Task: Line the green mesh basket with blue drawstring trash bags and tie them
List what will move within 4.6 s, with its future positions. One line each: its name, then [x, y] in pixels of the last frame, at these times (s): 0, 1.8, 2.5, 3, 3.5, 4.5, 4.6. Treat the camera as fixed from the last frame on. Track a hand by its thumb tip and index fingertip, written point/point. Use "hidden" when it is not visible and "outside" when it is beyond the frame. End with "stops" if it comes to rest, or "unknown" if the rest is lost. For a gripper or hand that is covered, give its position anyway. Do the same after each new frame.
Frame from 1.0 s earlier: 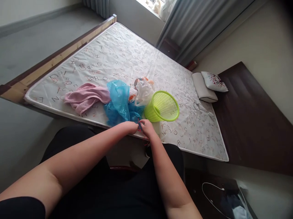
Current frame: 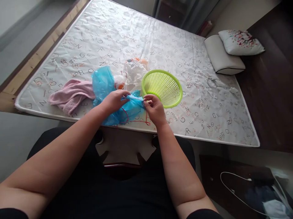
blue trash bag with red drawstring: [131, 106] [130, 104] [133, 106] [143, 109] [133, 105] [133, 109] [134, 106]
left hand: [127, 100]/[130, 96] [112, 77]/[112, 88] [114, 82]/[115, 90] [133, 110]/[136, 94] [121, 85]/[124, 89] [120, 85]/[124, 90] unknown
right hand: [143, 102]/[143, 99] [150, 101]/[148, 96] [155, 102]/[153, 91] [156, 101]/[153, 99] [148, 103]/[147, 101] [147, 114]/[147, 112] [153, 104]/[153, 108]

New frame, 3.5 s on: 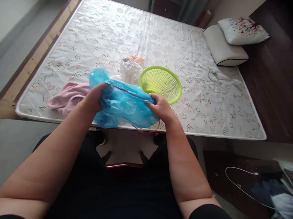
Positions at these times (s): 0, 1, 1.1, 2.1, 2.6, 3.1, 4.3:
blue trash bag with red drawstring: [128, 105] [129, 109] [130, 106] [162, 91] [159, 100] [147, 112] [136, 104]
green mesh basket: [161, 85] [161, 85] [161, 85] [161, 85] [156, 88] [136, 108] [138, 110]
right hand: [145, 102]/[144, 100] [144, 113]/[145, 111] [151, 102]/[150, 106] [177, 88]/[180, 87] [170, 99]/[171, 96] [158, 103]/[155, 98] [157, 97]/[155, 97]

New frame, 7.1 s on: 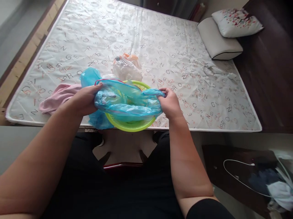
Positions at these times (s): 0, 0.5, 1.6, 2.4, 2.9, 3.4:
blue trash bag with red drawstring: [128, 100] [130, 114] [130, 111] [131, 111] [131, 115] [131, 117]
green mesh basket: [131, 108] [131, 108] [131, 108] [131, 108] [131, 118] [131, 118]
left hand: [104, 82]/[112, 87] [105, 108]/[109, 111] [106, 106]/[106, 110] [112, 95]/[113, 94] [114, 90]/[111, 91] [117, 99]/[116, 97]
right hand: [158, 93]/[158, 90] [159, 107]/[159, 106] [162, 101]/[162, 98] [149, 101]/[148, 97] [154, 92]/[155, 92] [153, 92]/[151, 95]

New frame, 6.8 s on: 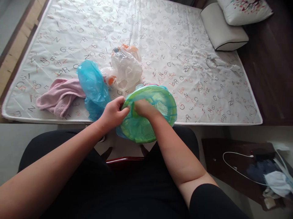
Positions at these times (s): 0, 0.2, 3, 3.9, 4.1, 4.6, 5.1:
blue trash bag with red drawstring: [147, 114] [148, 113] [143, 105] [147, 96] [150, 95] stops
plain blue plastic bag: [93, 88] [93, 88] [93, 88] [93, 88] [96, 95] [80, 86] [84, 90]
green mesh basket: [149, 114] [149, 113] [143, 105] [147, 97] [150, 96] stops
left hand: [129, 108]/[123, 109] [128, 107]/[123, 109] [123, 100]/[118, 101] [110, 79]/[111, 86] [102, 94]/[97, 90] [83, 87]/[67, 76] unknown
right hand: [134, 107]/[132, 108] [134, 109]/[132, 107] [138, 102]/[132, 100] [169, 88]/[169, 92] [173, 84]/[174, 84] [175, 73]/[169, 68] [177, 83]/[176, 79]

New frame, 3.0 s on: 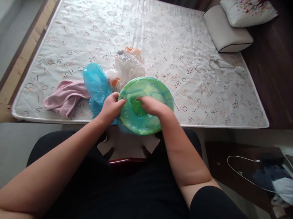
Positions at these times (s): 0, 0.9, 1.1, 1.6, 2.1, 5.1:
blue trash bag with red drawstring: [146, 106] [151, 98] [153, 96] [156, 95] stops
plain blue plastic bag: [97, 87] [97, 87] [100, 96] [85, 88] [74, 84] [74, 84]
green mesh basket: [146, 106] [151, 98] [153, 97] [156, 96] stops
small white and orange plastic bag: [113, 79] [113, 79] [113, 79] [113, 79] [113, 79] [118, 95]
left hand: [126, 101]/[122, 102] [113, 81]/[114, 87] [105, 95]/[101, 91] [88, 89]/[72, 78] unknown
right hand: [141, 104]/[134, 102] [171, 90]/[172, 93] [176, 86]/[177, 86] [178, 75]/[172, 70] [179, 85]/[179, 81] [114, 93]/[110, 77]

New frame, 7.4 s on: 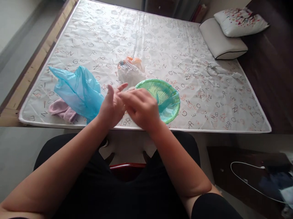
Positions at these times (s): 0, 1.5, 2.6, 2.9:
blue trash bag with red drawstring: [163, 101] [147, 96] stops
green mesh basket: [162, 102] [147, 97] stops
small white and orange plastic bag: [120, 96] [146, 101] stops
left hand: [117, 85]/[125, 85] [125, 99]/[125, 99] [117, 88]/[112, 87] [120, 90]/[117, 88]
right hand: [131, 96]/[124, 94] [169, 92]/[171, 89] [172, 87]/[174, 87] [173, 91]/[174, 87]

